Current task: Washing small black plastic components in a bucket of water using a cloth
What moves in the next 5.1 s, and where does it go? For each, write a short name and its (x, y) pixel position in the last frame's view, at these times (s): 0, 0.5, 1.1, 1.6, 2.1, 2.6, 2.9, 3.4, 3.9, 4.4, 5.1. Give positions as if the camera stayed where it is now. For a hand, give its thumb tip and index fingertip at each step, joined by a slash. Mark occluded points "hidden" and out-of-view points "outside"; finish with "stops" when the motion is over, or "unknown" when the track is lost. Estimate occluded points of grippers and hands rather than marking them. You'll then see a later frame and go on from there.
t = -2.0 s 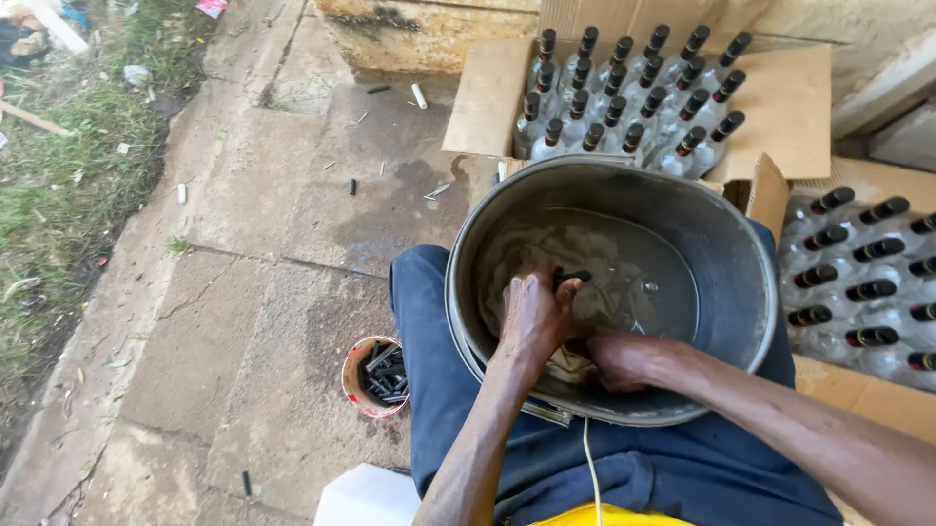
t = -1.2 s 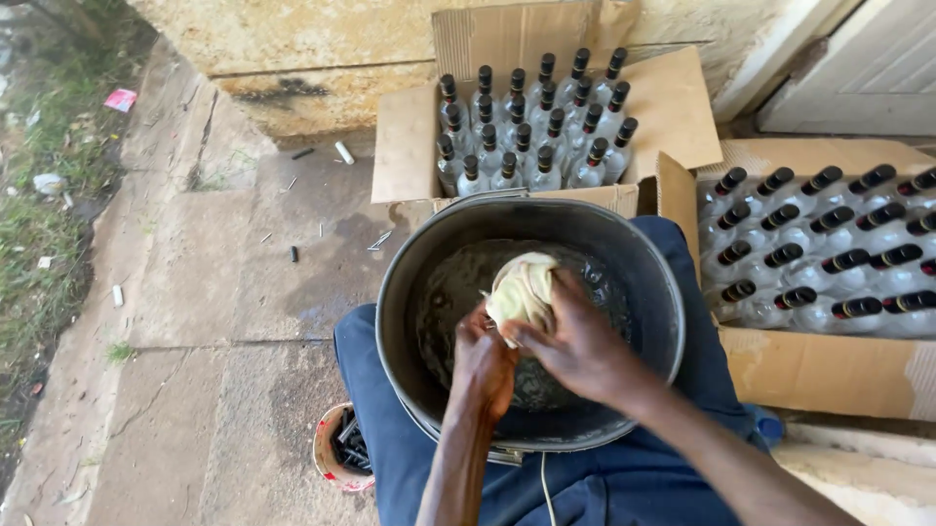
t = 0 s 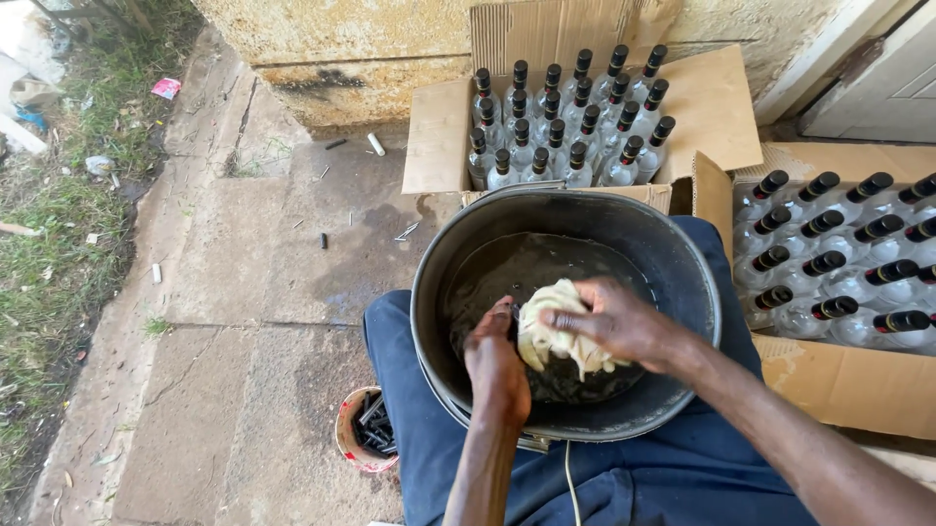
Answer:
pale yellow cloth: (559, 327) (603, 273) (550, 318) (551, 259) (632, 291) (588, 297) (544, 288) (571, 325) (558, 357) stops
bunch of small black plastic tubes: (513, 319) (515, 324) (525, 327) (533, 330) (521, 328) (505, 322) (503, 319) (499, 315) (495, 312) (516, 281) (537, 282)
left hand: (498, 305)/(511, 295) (475, 290)/(523, 283) (511, 297)/(521, 288) (517, 304)/(530, 301) (514, 295)/(520, 294) (494, 293)/(504, 294) (508, 295)/(518, 292) (491, 297)/(476, 296) (479, 293)/(484, 288) (526, 273)/(507, 261) (542, 281)/(535, 260)
right hand: (547, 310)/(561, 324) (570, 316)/(576, 315) (548, 339)/(588, 349) (557, 244)/(578, 246) (580, 338)/(579, 325) (585, 276)/(564, 259) (519, 320)/(517, 291) (576, 337)/(572, 324) (542, 263)/(532, 273) (533, 307)/(533, 273) (556, 293)/(540, 265)

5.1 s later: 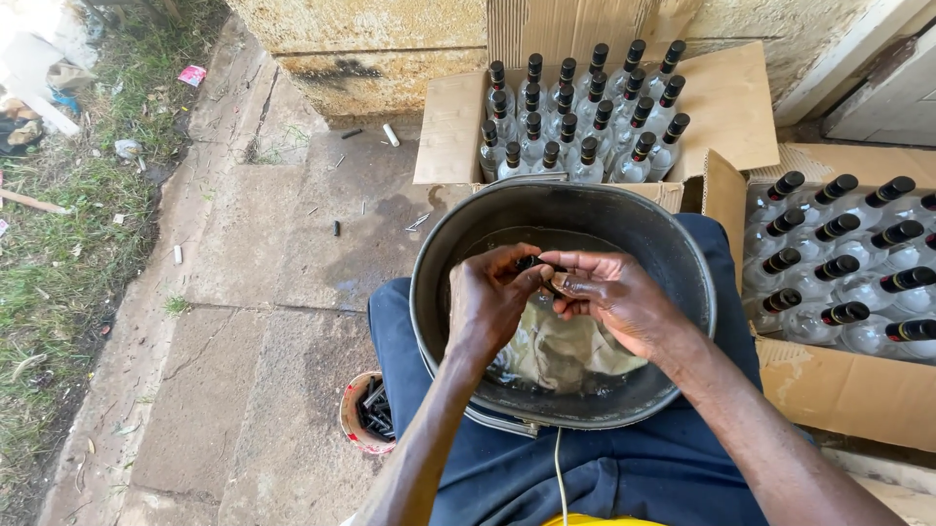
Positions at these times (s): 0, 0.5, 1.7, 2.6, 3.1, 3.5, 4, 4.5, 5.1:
pale yellow cloth: (560, 351) (560, 351) (560, 351) (560, 351) (560, 351) (537, 360) (521, 363) (521, 363) (531, 324)
bunch of small black plastic tubes: (537, 272) (537, 235) (309, 420) hidden hidden hidden hidden hidden hidden
left hand: (541, 271)/(535, 250) (515, 246)/(519, 227) (311, 431)/(299, 417) (554, 276)/(551, 259) (605, 354)/(612, 338) (544, 358)/(553, 339) (494, 299)/(499, 285) (468, 283)/(472, 279) (485, 292)/(482, 278)
right hand: (555, 283)/(542, 256) (610, 347)/(595, 297) (612, 365)/(606, 333) (596, 353)/(601, 330) (597, 345)/(602, 327) (598, 348)/(602, 324) (574, 349)/(569, 327) (545, 338)/(560, 341) (556, 317)/(538, 330)

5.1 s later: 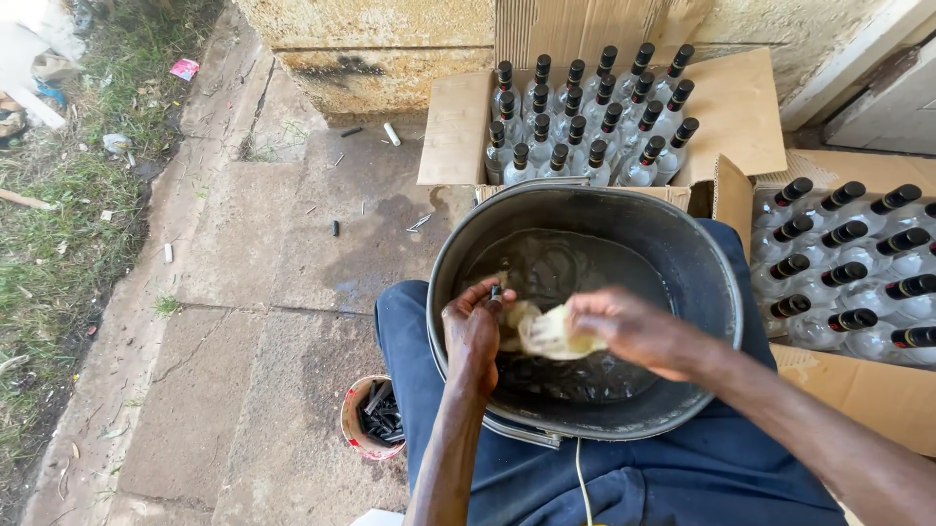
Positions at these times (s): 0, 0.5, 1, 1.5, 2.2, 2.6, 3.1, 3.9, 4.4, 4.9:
pale yellow cloth: (553, 330) (548, 291) (574, 323) (595, 303) (566, 310) (591, 309) (591, 283) (547, 314) (587, 309) (607, 317)
small black plastic tube: (496, 295) (509, 296) (523, 296) (538, 297) (559, 311) (572, 319) (536, 319) (550, 316) (560, 314) (551, 307)
left hand: (505, 296)/(501, 281) (554, 293)/(555, 290) (558, 315)/(557, 328) (524, 314)/(522, 301) (559, 327)/(574, 321) (569, 336)/(574, 317) (545, 329)/(534, 310) (547, 321)/(541, 302) (562, 326)/(563, 300) (562, 315)/(555, 302)
right hand: (580, 323)/(560, 336) (570, 314)/(566, 283) (580, 319)/(566, 293) (598, 282)/(591, 272) (562, 304)/(574, 299) (600, 284)/(604, 313) (583, 326)/(585, 295) (550, 320)/(573, 308) (593, 294)/(577, 280) (612, 307)/(597, 292)

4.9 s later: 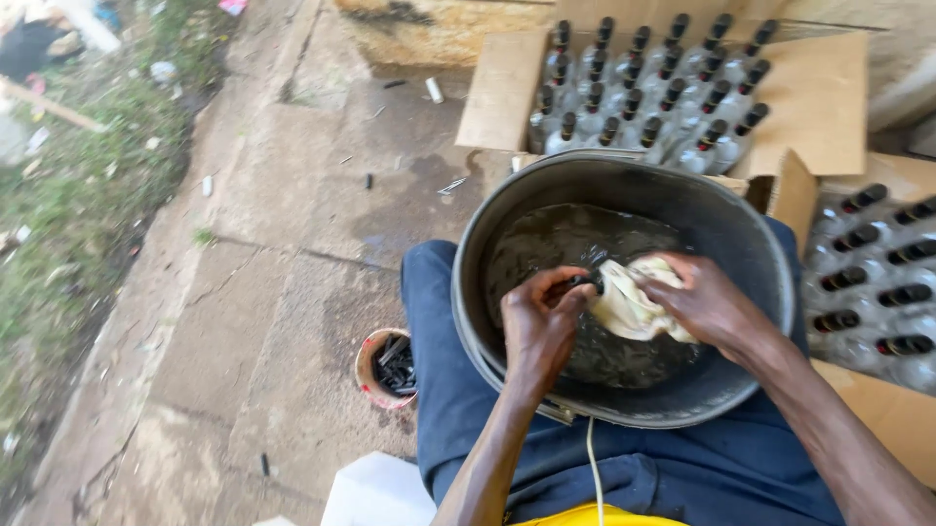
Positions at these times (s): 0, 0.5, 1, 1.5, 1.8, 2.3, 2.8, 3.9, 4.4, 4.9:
pale yellow cloth: (635, 300) (614, 349) (614, 349) (614, 349) (614, 349) (614, 349) (614, 349) (614, 349) (612, 364) (646, 347)
small black plastic tube: (581, 281) (552, 279) (435, 307) (342, 330) hidden hidden hidden hidden hidden hidden
left hand: (591, 290)/(585, 276) (557, 302)/(557, 267) (553, 319)/(553, 299) (338, 345)/(332, 342) (351, 398)/(337, 391) (425, 262)/(424, 248) (599, 289)/(590, 281) (584, 306)/(578, 296) (557, 286)/(555, 249) (568, 273)/(558, 254)
right hand: (643, 289)/(629, 272) (621, 355)/(620, 329) (641, 331)/(636, 309) (630, 349)/(628, 318) (626, 348)/(627, 321) (624, 360)/(620, 330) (619, 344)/(618, 317) (626, 356)/(620, 326) (593, 350)/(592, 331) (635, 336)/(635, 321)

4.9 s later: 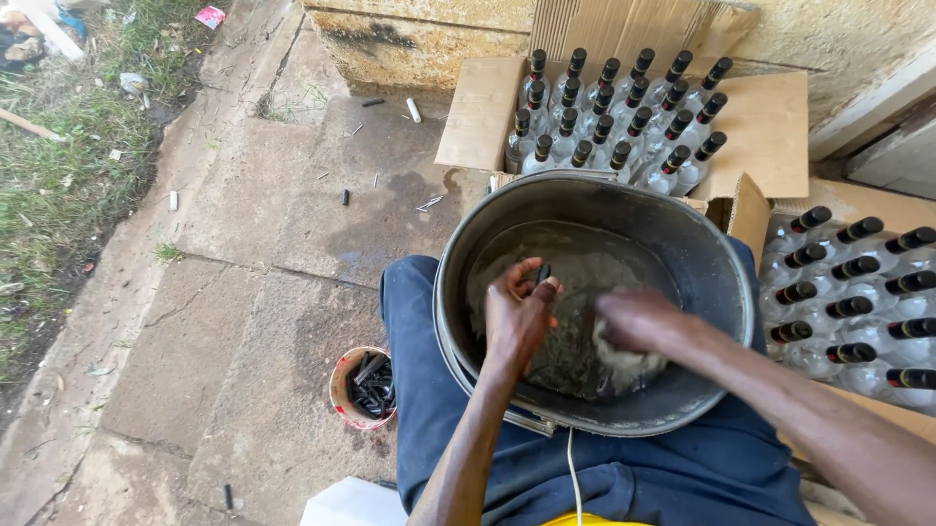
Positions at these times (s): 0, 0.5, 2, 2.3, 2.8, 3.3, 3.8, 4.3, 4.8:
pale yellow cloth: (623, 355) (623, 361) (608, 286) (627, 270) (620, 313) (613, 355) (583, 287) (593, 294) (608, 308)
small black plastic tube: (541, 276) (545, 294) (585, 301) (570, 285) (564, 293) (547, 276) (565, 293) (583, 312) (590, 293)
left hand: (550, 282)/(540, 263) (545, 275)/(546, 261) (571, 267)/(590, 277) (585, 290)/(564, 270) (560, 281)/(559, 268) (548, 271)/(551, 269) (572, 269)/(587, 265) (573, 270)/(575, 263) (575, 257)/(585, 250)
right hand: (613, 344)/(612, 330) (617, 367)/(612, 356) (607, 278)/(622, 252) (632, 258)/(641, 231) (626, 359)/(617, 330) (626, 333)/(613, 329) (571, 318)/(587, 274) (600, 274)/(596, 271) (609, 258)/(597, 273)

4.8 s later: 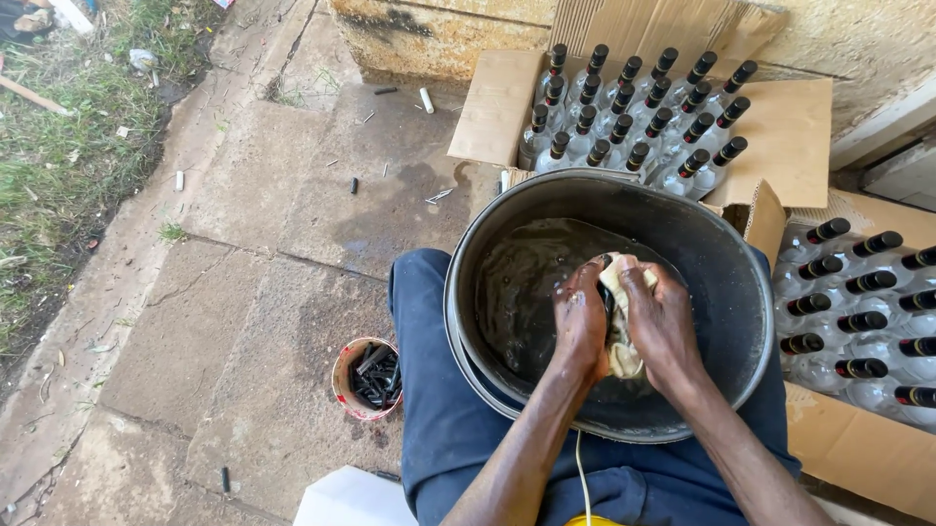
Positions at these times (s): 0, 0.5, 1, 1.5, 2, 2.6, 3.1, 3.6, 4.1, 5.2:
pale yellow cloth: (624, 314) (624, 315) (619, 303) (636, 373) (592, 266) (628, 293) (612, 306) (596, 320) stops
small black plastic tube: (605, 298) (579, 270) (554, 244) (575, 270) (585, 275) (597, 282) (616, 287) (621, 186) (544, 237) hidden
left hand: (593, 261)/(602, 254) (596, 257)/(612, 254) (555, 240)/(555, 233) (571, 245)/(558, 237) (593, 245)/(603, 243) (579, 251)/(581, 250) (615, 244)/(604, 237) (645, 194)/(628, 157) (535, 239)/(532, 216) (362, 293)/(356, 283)
right hand: (630, 264)/(615, 278) (619, 263)/(614, 279) (604, 292)/(601, 269) (620, 383)/(612, 364) (590, 259)/(601, 245) (632, 275)/(643, 258) (610, 305)/(606, 278) (632, 338)/(625, 302) (631, 375)/(626, 347) (616, 373)/(613, 345)

